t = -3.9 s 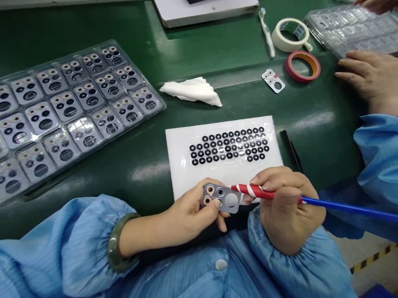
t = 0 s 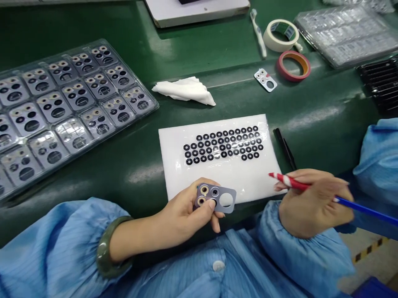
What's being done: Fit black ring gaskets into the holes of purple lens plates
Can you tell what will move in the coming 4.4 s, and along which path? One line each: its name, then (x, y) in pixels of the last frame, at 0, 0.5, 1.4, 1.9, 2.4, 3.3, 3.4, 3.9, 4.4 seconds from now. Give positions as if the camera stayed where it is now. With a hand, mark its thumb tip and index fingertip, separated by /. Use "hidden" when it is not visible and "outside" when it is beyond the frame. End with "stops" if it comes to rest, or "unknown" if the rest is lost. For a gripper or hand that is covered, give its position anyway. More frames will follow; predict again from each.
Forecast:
red and blue pen-like tool: (330, 197) (344, 184) (320, 191) (335, 186) (261, 156) (252, 187) (251, 187) (263, 201) (257, 191)
black ring gasket: (244, 157) (244, 157) (244, 157) (244, 157) (245, 156) (215, 192) stops
right hand: (329, 175)/(293, 184) (334, 164)/(307, 175) (310, 172)/(289, 186) (309, 168)/(292, 175) (246, 159)/(249, 155) (221, 195)/(220, 199) (220, 194)/(219, 198) (234, 195)/(230, 186) (231, 193)/(230, 202)

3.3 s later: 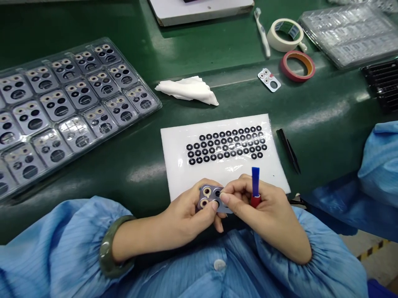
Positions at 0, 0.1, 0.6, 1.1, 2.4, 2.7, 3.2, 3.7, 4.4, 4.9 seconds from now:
purple lens plate: (216, 199) (217, 200) (218, 199) (218, 202) (214, 206) (212, 212) (212, 212) (212, 213) (217, 212) (218, 214)
red and blue pen-like tool: (256, 189) (254, 188) (266, 202) (260, 192) (255, 195) (252, 200) (252, 197) (253, 199) (263, 187) (263, 185)
black ring gasket: (218, 193) (218, 193) (217, 193) (217, 195) (215, 199) (214, 201) (213, 205) (214, 207) (216, 206) (217, 210)
left hand: (220, 202)/(224, 198) (220, 203)/(224, 199) (220, 202)/(224, 200) (220, 204)/(224, 202) (215, 200)/(217, 210) (218, 204)/(214, 215) (219, 209)/(216, 213) (219, 211)/(218, 214) (221, 211)/(219, 213) (222, 214)/(221, 215)
right hand: (224, 196)/(223, 199) (223, 195)/(222, 198) (237, 196)/(233, 187) (234, 194)/(232, 202) (228, 201)/(230, 210) (221, 209)/(225, 218) (222, 206)/(226, 215) (224, 208)/(228, 217) (248, 182)/(245, 186) (247, 181)/(245, 187)

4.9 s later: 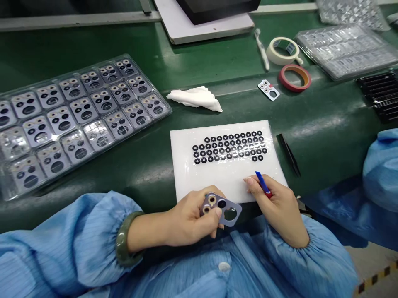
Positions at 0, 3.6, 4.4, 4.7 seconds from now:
purple lens plate with red sticker: (269, 89) (291, 72) (246, 199) (250, 206)
red and blue pen-like tool: (264, 185) (280, 77) (274, 191) (278, 212)
left hand: (226, 208)/(224, 211) (95, 147)/(90, 135) (215, 189)/(232, 194) (217, 197)/(235, 203)
right hand: (249, 181)/(247, 187) (265, 92)/(280, 89) (247, 187)/(254, 195) (254, 197)/(261, 206)

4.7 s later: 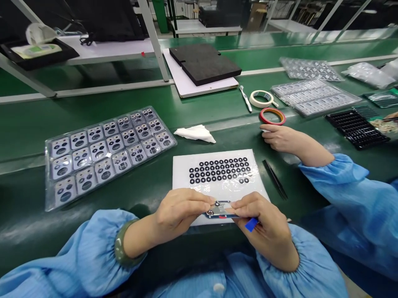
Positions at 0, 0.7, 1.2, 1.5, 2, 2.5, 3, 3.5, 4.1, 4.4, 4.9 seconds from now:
purple lens plate with red sticker: (221, 210) (225, 217) (229, 218) (230, 218) (230, 217) (229, 216) (229, 216) (225, 217) (224, 216) stops
red and blue pen-like tool: (252, 223) (257, 241) (267, 220) (263, 209) (257, 201) (256, 202) (256, 202) (285, 204) (246, 185) stops
black tweezers: (275, 179) (275, 179) (275, 179) (275, 179) (275, 179) (275, 179) (275, 179) (275, 179) (277, 175) (306, 223) (259, 252)
left hand: (203, 209)/(215, 212) (210, 216)/(218, 214) (218, 216)/(212, 217) (223, 215)/(211, 216) (223, 212)/(210, 214) (222, 209)/(210, 213) (223, 210)/(213, 213) (223, 209)/(211, 211) (220, 207)/(209, 209) stops
right hand: (235, 212)/(238, 218) (242, 219)/(236, 216) (235, 223)/(237, 222) (234, 220)/(238, 220) (233, 215)/(237, 217) (232, 216)/(234, 217) (230, 215)/(232, 217) (266, 201)/(255, 202) (277, 186)/(283, 179) (275, 209)/(289, 205) (240, 238)/(243, 240)

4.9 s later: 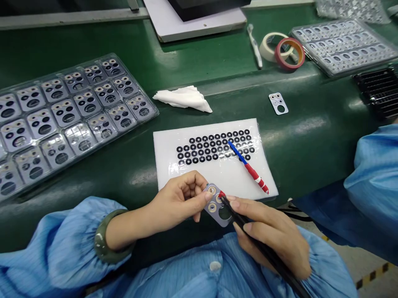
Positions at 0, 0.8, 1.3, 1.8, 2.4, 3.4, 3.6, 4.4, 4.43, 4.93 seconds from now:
purple lens plate with red sticker: (218, 205) (220, 208) (216, 210) (215, 211) (216, 212) (213, 211) (213, 211) (215, 215) stops
black tweezers: (264, 248) (275, 229) (272, 230) (270, 227) (270, 224) (254, 244) (253, 247) (253, 206) (255, 206) (252, 203)
right hand: (240, 229)/(245, 236) (247, 216)/(265, 217) (244, 223)/(258, 221) (242, 219)/(254, 218) (256, 220)/(261, 217) (237, 228)/(240, 236) (236, 233)/(238, 240) (219, 204)/(219, 206) stops

